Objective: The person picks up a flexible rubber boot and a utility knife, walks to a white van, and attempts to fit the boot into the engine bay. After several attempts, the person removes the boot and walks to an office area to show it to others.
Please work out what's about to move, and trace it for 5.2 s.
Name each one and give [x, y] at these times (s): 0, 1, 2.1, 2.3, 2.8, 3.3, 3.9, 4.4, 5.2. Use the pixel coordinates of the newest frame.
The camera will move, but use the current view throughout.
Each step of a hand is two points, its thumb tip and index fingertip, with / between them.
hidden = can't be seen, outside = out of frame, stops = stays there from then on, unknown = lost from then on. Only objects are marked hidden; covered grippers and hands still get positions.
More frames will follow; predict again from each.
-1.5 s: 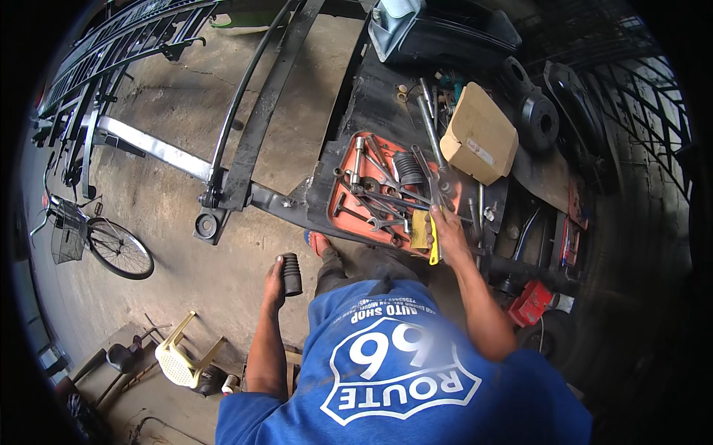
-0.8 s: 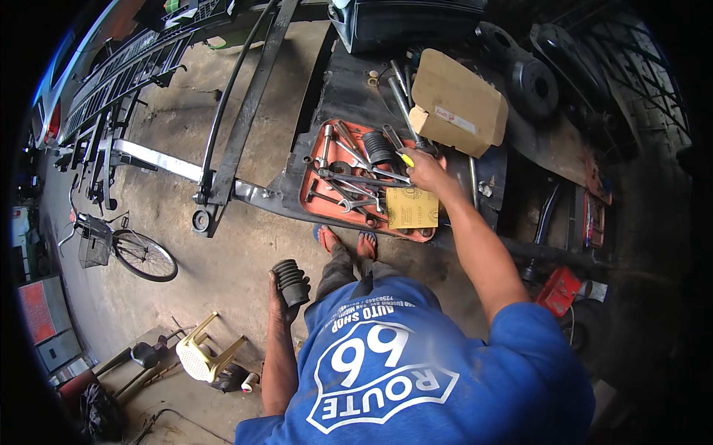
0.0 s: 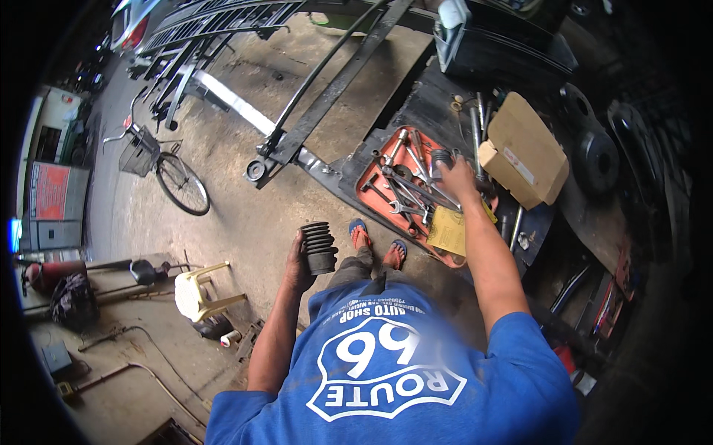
gray ribbed rubber boot: [319, 248] [192, 259] [165, 270] [168, 270] [204, 265] [254, 238] [323, 185] [357, 171] [365, 169]
gray ribbed rubber boot: [442, 162] [166, 242] hidden hidden hidden hidden [370, 212] [399, 203] [408, 228]
left hand: [296, 231]/[324, 229] [195, 262]/[184, 247] [162, 262]/[167, 259] [167, 261]/[170, 258] [205, 257]/[208, 254] [261, 228]/[265, 225] [314, 187]/[320, 182] [333, 159]/[334, 159] [368, 179]/[363, 163]
right hand: [438, 165]/[457, 158] [180, 233]/[183, 214] [164, 261]/[170, 257] [169, 262]/[176, 257] [215, 268]/[220, 259] [268, 240]/[274, 232] [366, 193]/[373, 181] [368, 199]/[378, 193] [372, 212]/[375, 193]

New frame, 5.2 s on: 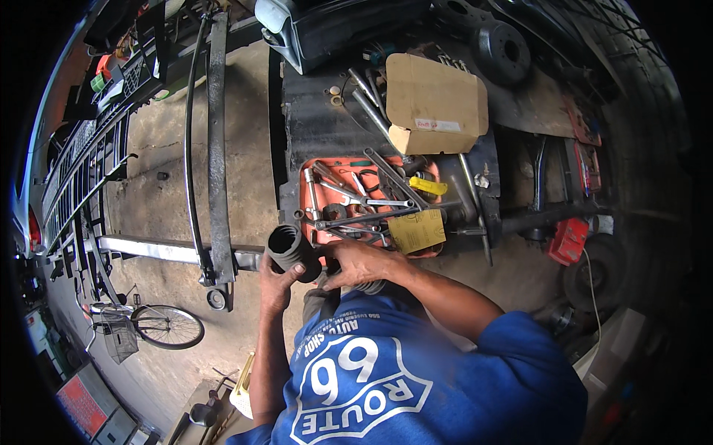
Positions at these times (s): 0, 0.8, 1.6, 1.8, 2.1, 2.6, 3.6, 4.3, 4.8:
gray ribbed rubber boot: [293, 253] [266, 277] [240, 360] [229, 380] [204, 419] [167, 424] [119, 389] [101, 376] [85, 347]
gray ribbed rubber boot: [370, 286] hidden [285, 296] [236, 341] [192, 382] [159, 412] hidden hidden hidden
yellow utility knife: [426, 185] [429, 176] [246, 307] [198, 363] [177, 398] [153, 418] [114, 388] [93, 371] [78, 341]
left hand: [304, 267]/[287, 242] [288, 288]/[261, 264] [246, 360]/[231, 351] [232, 384]/[220, 370] [204, 428]/[196, 408] [163, 428]/[166, 422] [123, 389]/[119, 391] [98, 375]/[99, 373] [82, 344]/[83, 343]
right hand: [329, 288]/[318, 262] [436, 190]/[445, 178] [274, 311]/[271, 295] [214, 362]/[215, 351] [185, 397]/[187, 389] [159, 416]/[160, 413] [118, 390]/[119, 386] [96, 372]/[97, 369] [81, 342]/[82, 341]

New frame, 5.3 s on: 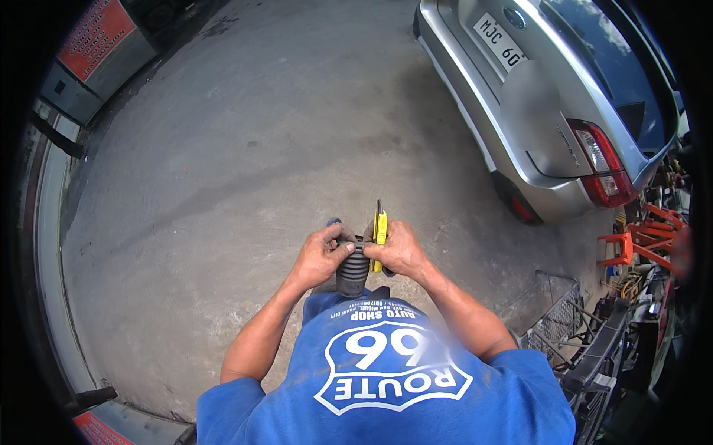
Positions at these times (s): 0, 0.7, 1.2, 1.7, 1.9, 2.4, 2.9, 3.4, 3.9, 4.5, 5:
gray ribbed rubber boot: [353, 268] [356, 15] outside outside outside outside outside outside outside outside outside
gray ribbed rubber boot: [390, 269] [390, 18] outside outside outside outside outside outside hidden hidden outside
yellow utility knife: [379, 236] [380, 13] outside outside outside outside outside outside outside outside outside
left hand: [350, 247]/[350, 243] [355, 11]/[358, 13] outside outside outside outside outside outside outside outside outside
right hand: [368, 251]/[374, 246] [370, 13]/[371, 15] outside outside outside outside outside outside outside outside outside

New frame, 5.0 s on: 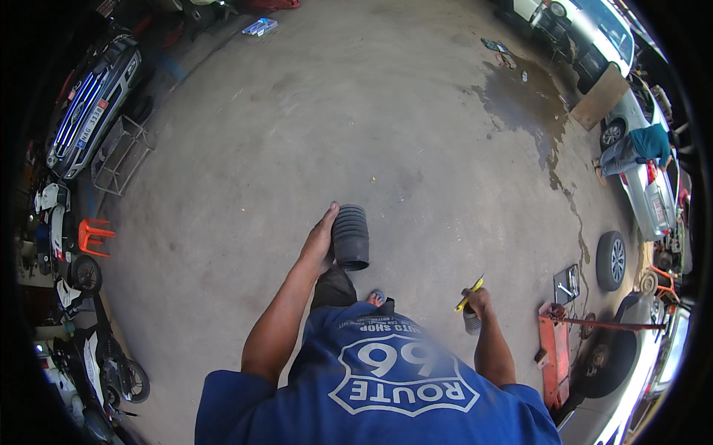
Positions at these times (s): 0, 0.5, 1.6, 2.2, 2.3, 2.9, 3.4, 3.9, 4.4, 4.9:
gray ribbed rubber boot: [351, 237] [363, 78] outside [369, 1] outside outside outside outside outside outside
gray ribbed rubber boot: [472, 320] hidden hidden [453, 1] [452, 2] outside outside outside outside outside
yellow utility knife: [470, 294] hidden hidden outside outside outside outside outside outside outside
left hand: [333, 202]/[353, 215] [363, 62]/[370, 74] outside outside/[365, 2] outside outside outside outside outside outside
right hand: [465, 292]/[466, 299] [437, 213]/[444, 223] [434, 61]/[437, 66] outside/[452, 2] outside/[450, 3] outside outside outside outside outside

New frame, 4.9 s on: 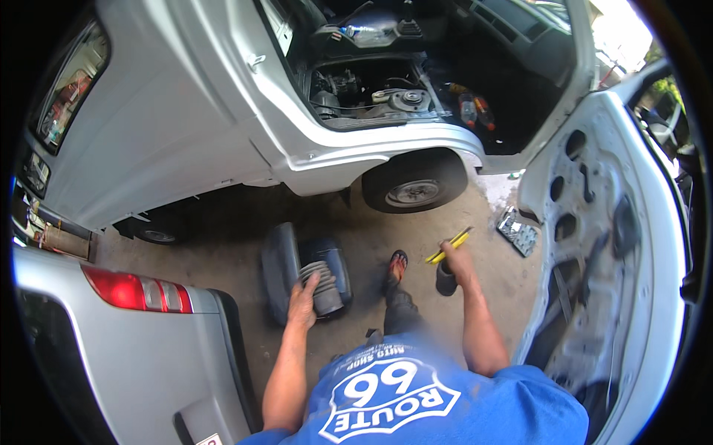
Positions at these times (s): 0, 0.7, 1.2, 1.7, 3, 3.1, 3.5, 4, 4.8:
gray ribbed rubber boot: [321, 287] [366, 109] [335, 95] [320, 88] [323, 97] [331, 99] [351, 102] [318, 85] [318, 97]
gray ribbed rubber boot: [447, 278] [458, 132] [447, 114] [440, 104] hidden hidden hidden hidden hidden
yellow utility knife: [449, 246] [456, 118] [448, 85] [449, 112] [445, 92] stops
left hand: [316, 274]/[320, 270] [376, 104]/[359, 101] [338, 84]/[328, 98] [330, 84]/[309, 90] [323, 86]/[307, 97] [328, 87]/[318, 100] [342, 96]/[337, 109] [325, 90]/[308, 79] [316, 93]/[307, 110]
right hand: [442, 243]/[443, 252] [445, 109]/[447, 115] [439, 75]/[443, 83] [441, 111]/[448, 115] [423, 72]/[426, 73] [388, 75]/[390, 77] [359, 88]/[358, 102] [348, 97]/[351, 103] [324, 89]/[330, 101]

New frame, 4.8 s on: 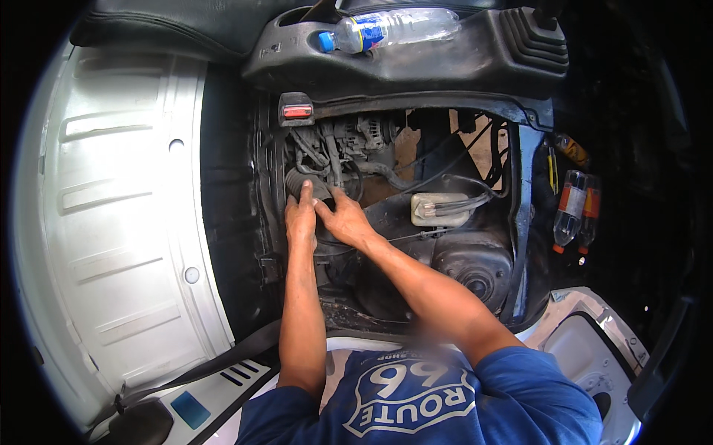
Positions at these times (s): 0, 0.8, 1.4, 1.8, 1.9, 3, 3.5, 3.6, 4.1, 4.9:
gray ribbed rubber boot: [309, 190] [306, 177] [303, 168] [300, 167] [299, 168] [297, 168] [292, 170] [291, 166] [300, 172] [304, 168]
left hand: [303, 183]/[299, 195] [306, 193]/[287, 180] [307, 176]/[291, 176] [308, 179]/[289, 177] [307, 178]/[283, 175] [293, 167]/[279, 179] [302, 167]/[275, 178] [296, 166]/[279, 174] [309, 177]/[293, 175] [303, 165]/[289, 172]
right hand: [313, 201]/[333, 189] [305, 181]/[320, 175] [313, 180]/[322, 171] [311, 182]/[318, 175] [311, 181]/[315, 172] [331, 176]/[326, 166] [330, 169]/[330, 163] [319, 173]/[315, 164] [310, 171]/[312, 166] [330, 175]/[328, 173]

